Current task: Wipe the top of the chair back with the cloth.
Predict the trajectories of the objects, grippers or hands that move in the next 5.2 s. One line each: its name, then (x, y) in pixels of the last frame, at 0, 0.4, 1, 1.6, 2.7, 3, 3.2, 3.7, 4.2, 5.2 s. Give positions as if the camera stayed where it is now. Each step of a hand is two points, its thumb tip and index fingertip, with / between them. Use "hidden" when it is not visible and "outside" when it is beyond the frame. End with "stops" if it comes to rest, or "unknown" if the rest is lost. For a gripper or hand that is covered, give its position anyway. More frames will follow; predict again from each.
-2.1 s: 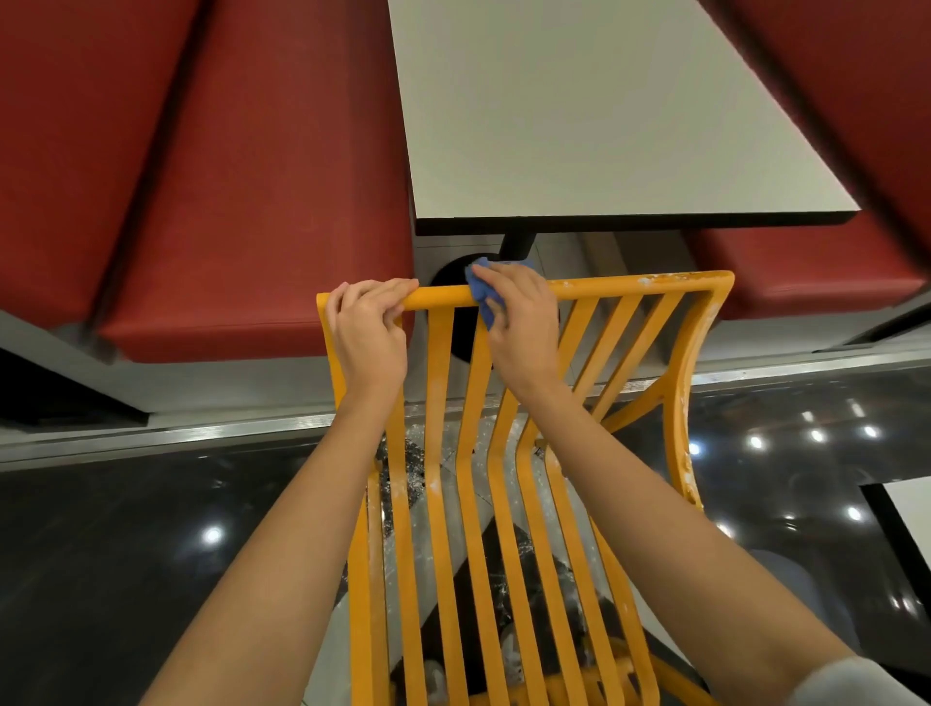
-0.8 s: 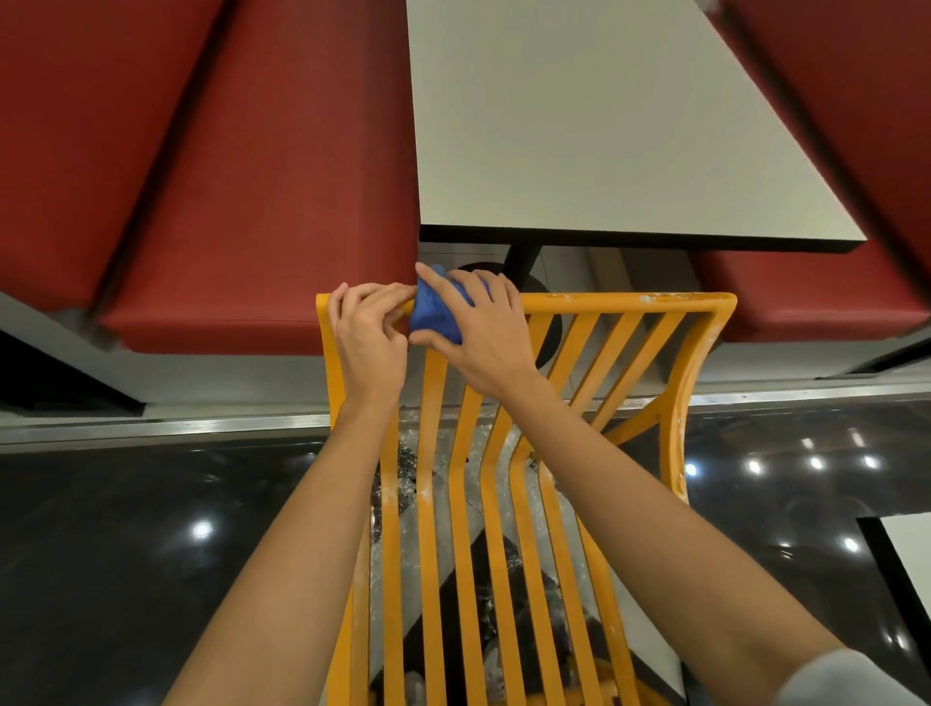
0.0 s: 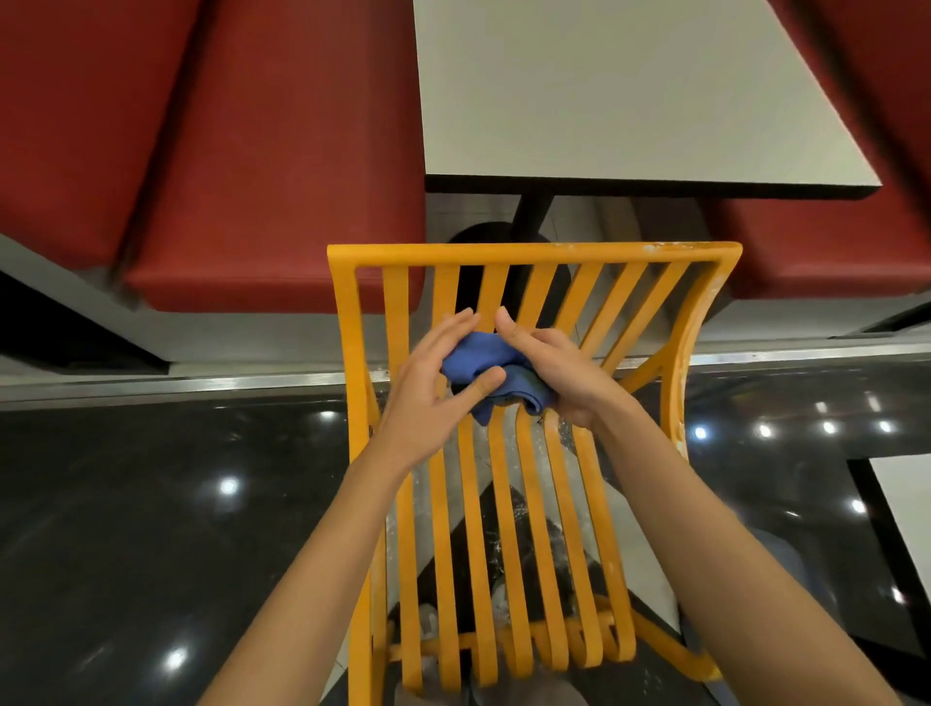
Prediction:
blue cloth: (492, 371) (471, 475) (497, 514) (534, 498) (546, 224) (519, 249) (500, 256) (517, 262) (551, 258) (553, 256)
left hand: (503, 369)/(481, 320) (443, 446)/(450, 439) (441, 523)/(456, 474) (494, 481)/(487, 451) (452, 255)/(440, 223) (451, 254)/(444, 223) (444, 263)/(446, 223) (449, 254)/(446, 219) (449, 256)/(448, 219) (487, 261)/(496, 219)
right hand: (494, 317)/(478, 353) (490, 481)/(483, 463) (532, 517)/(537, 481) (564, 472)/(553, 476) (539, 253)/(554, 188) (495, 268)/(498, 216) (494, 279)/(475, 229) (529, 274)/(507, 234) (558, 279)/(542, 228) (552, 280)/(540, 226)

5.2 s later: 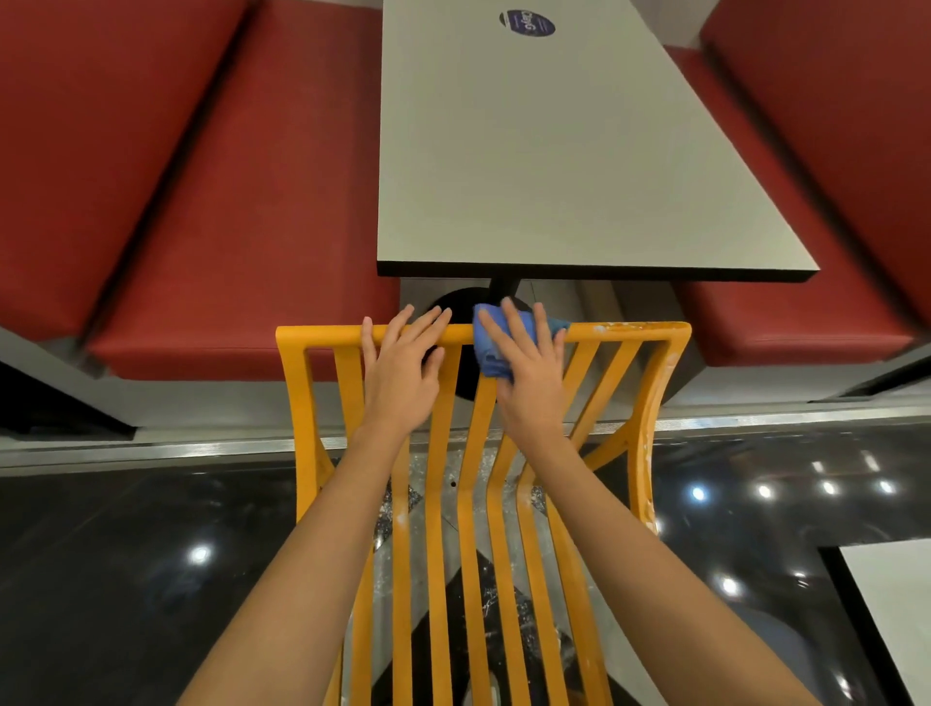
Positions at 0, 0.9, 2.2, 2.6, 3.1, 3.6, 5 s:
blue cloth: (503, 338) (504, 351) (528, 337) (522, 346) (551, 352) (610, 339) (596, 340)
left hand: (437, 343)/(446, 303) (427, 352)/(447, 305) (418, 348)/(449, 309) (416, 349)/(444, 305) (437, 346)/(447, 308) (515, 336)/(516, 315) (472, 336)/(488, 311)
right hand: (503, 361)/(490, 309) (509, 372)/(489, 326) (550, 359)/(515, 309) (537, 369)/(504, 326) (555, 375)/(547, 324) (610, 362)/(614, 311) (593, 354)/(581, 305)

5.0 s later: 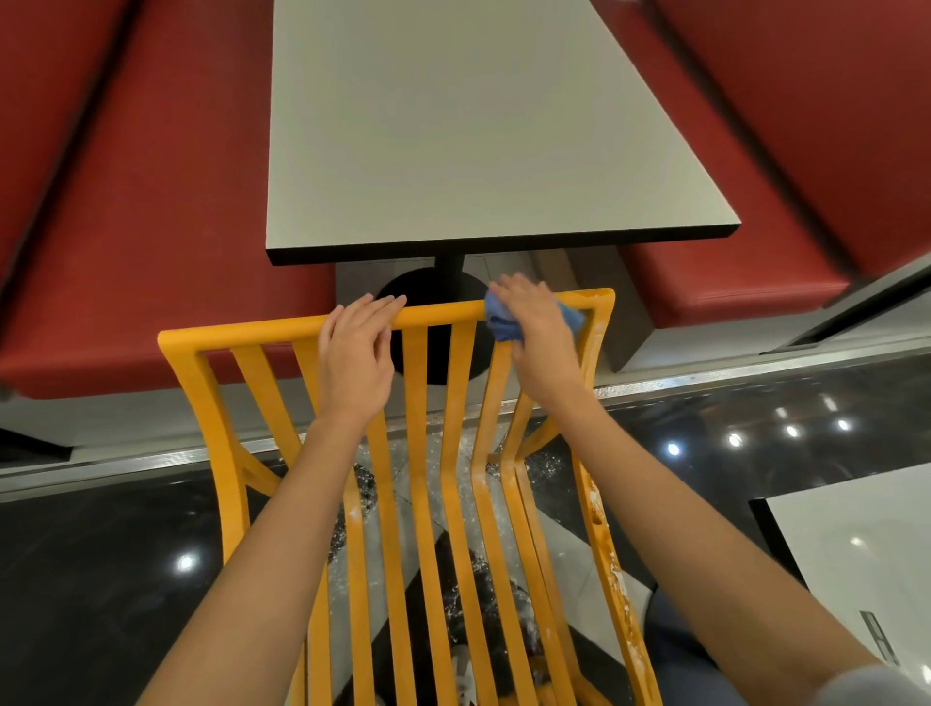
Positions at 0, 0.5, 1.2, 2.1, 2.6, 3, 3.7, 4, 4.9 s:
blue cloth: (516, 314) (480, 346) (466, 318) (527, 309) (505, 306) (531, 301) (533, 313) (515, 322) (456, 309)
right hand: (515, 330)/(498, 280) (496, 368)/(472, 317) (438, 337)/(453, 284) (515, 317)/(514, 276) (505, 316)/(494, 276) (531, 318)/(522, 275) (534, 337)/(522, 289) (514, 347)/(496, 300) (450, 314)/(432, 289)

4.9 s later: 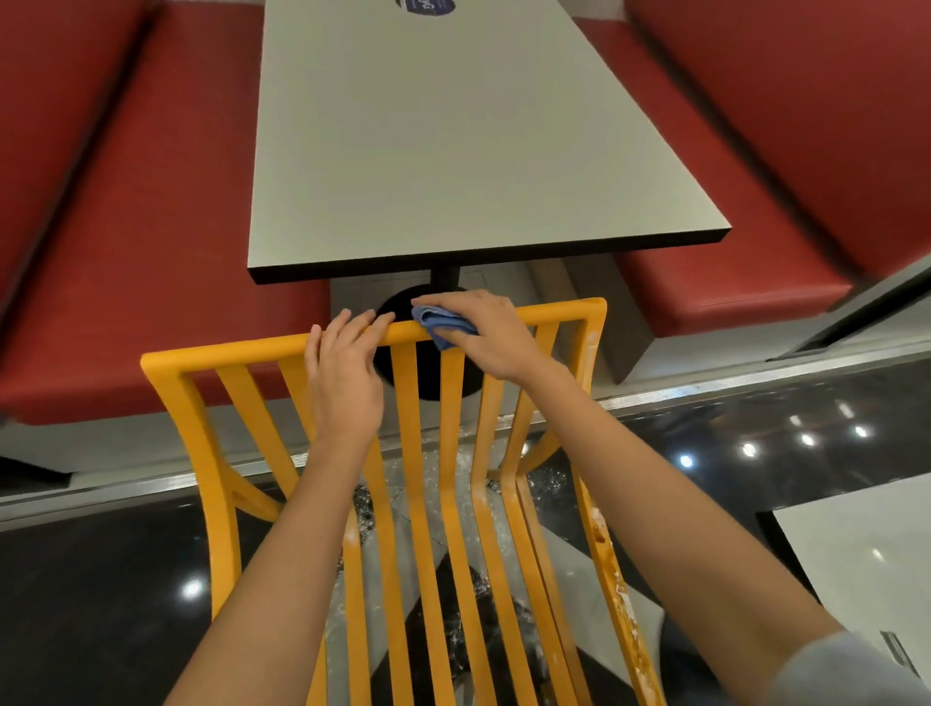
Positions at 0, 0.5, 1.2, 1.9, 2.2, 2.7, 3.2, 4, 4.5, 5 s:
blue cloth: (442, 322) (429, 308) (430, 290) (458, 304) (464, 286) (523, 296) (514, 300) (566, 302) (581, 284) (608, 323)
left hand: (358, 350)/(382, 311) (369, 340)/(386, 312) (369, 340)/(386, 310) (369, 341)/(386, 313) (371, 341)/(384, 314) (464, 320)/(462, 294) (469, 317)/(479, 301) stops
right hand: (436, 327)/(418, 303) (418, 302)/(444, 312) (431, 269)/(447, 292) (451, 292)/(480, 310) (464, 266)/(478, 294) (523, 293)/(517, 300) (508, 290)/(531, 306) (576, 314)/(555, 280) (584, 284)/(571, 287) (613, 317)/(598, 311)

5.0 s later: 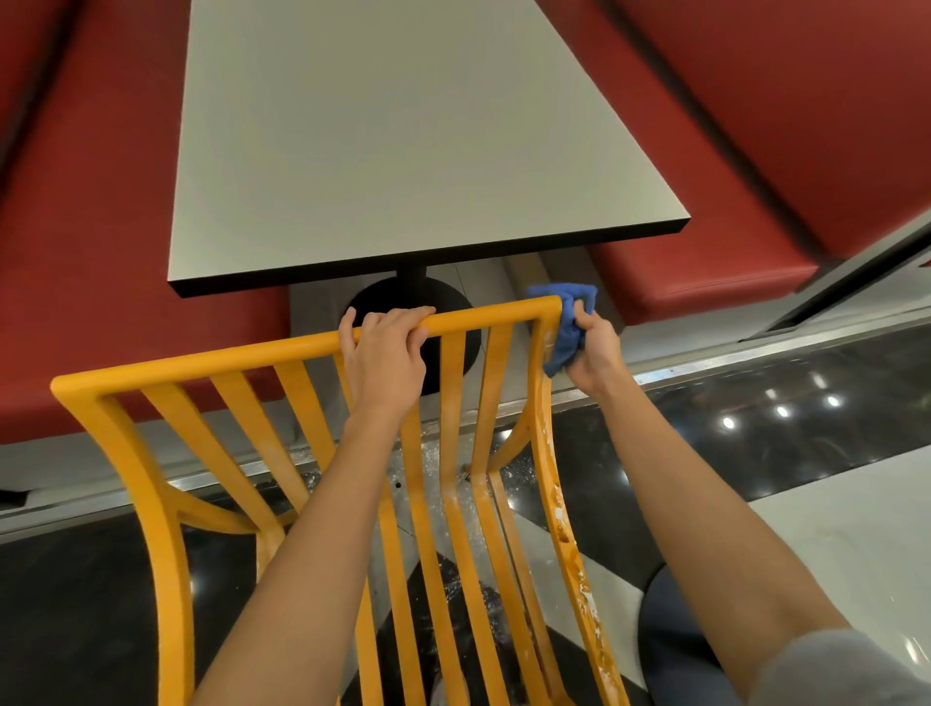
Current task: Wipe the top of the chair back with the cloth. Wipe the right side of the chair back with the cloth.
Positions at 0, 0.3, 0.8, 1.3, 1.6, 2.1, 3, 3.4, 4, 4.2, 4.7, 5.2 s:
blue cloth: (567, 320) (567, 321) (551, 337) (556, 332) (552, 378) (555, 357) (550, 350) (546, 381) (546, 447) (542, 404) (550, 485) (549, 478)
left hand: (420, 322)/(429, 303) (419, 322)/(430, 303) (469, 300)/(468, 302) (519, 298)/(530, 293) (523, 297)/(533, 289) (522, 299)/(533, 291) (511, 329)/(528, 288) (514, 349)/(565, 315) (512, 351)/(575, 328) (517, 346)/(575, 327) (521, 415)/(571, 398) (521, 422)/(560, 404)
right hand: (571, 314)/(557, 308) (566, 323)/(561, 308) (538, 337)/(563, 320) (551, 317)/(556, 313) (546, 372)/(570, 357) (552, 371)/(562, 339) (540, 357)/(564, 339) (545, 381)/(558, 371) (546, 444)/(569, 422) (529, 416)/(552, 387) (537, 499)/(550, 466) (534, 492)/(555, 462)

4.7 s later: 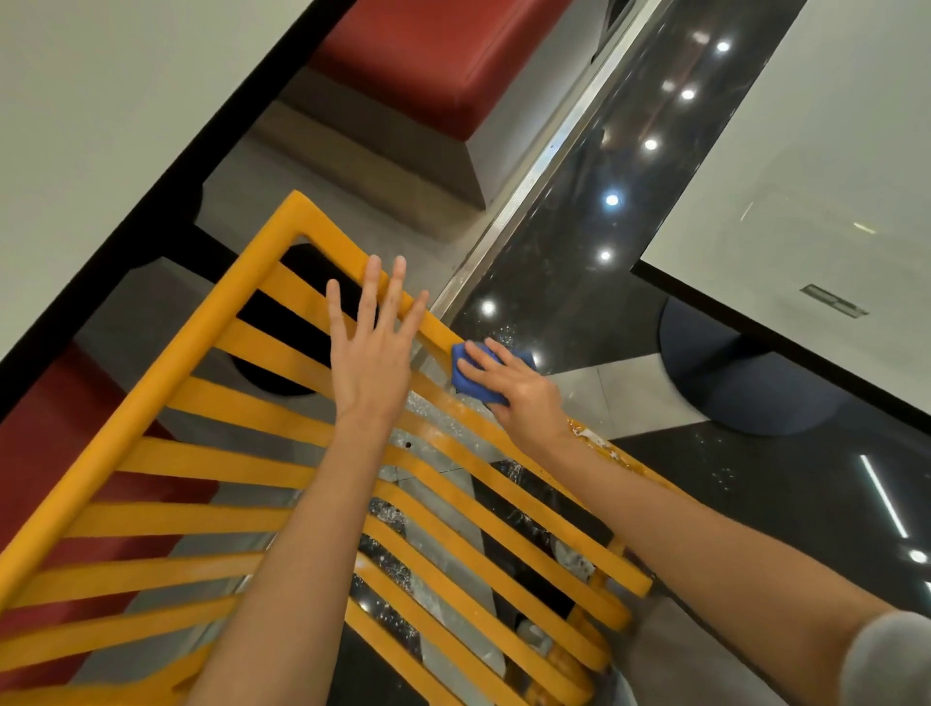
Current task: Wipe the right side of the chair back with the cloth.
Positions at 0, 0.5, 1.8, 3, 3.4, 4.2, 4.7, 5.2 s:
blue cloth: (480, 371) (475, 365) (527, 401) (508, 397) (479, 372) (386, 302) (375, 282) (362, 272)
left hand: (397, 336)/(425, 279) (408, 339)/(425, 291) (443, 368)/(467, 318) (448, 364)/(458, 301) (380, 307)/(347, 251) (275, 320)/(238, 239) (288, 326)/(238, 240) (290, 322)/(238, 238)
right hand: (481, 392)/(464, 356) (473, 388)/(469, 347) (533, 412)/(527, 370) (485, 420)/(497, 380) (478, 385)/(476, 340) (399, 317)/(388, 273) (373, 276)/(366, 237) (349, 250)/(341, 211)

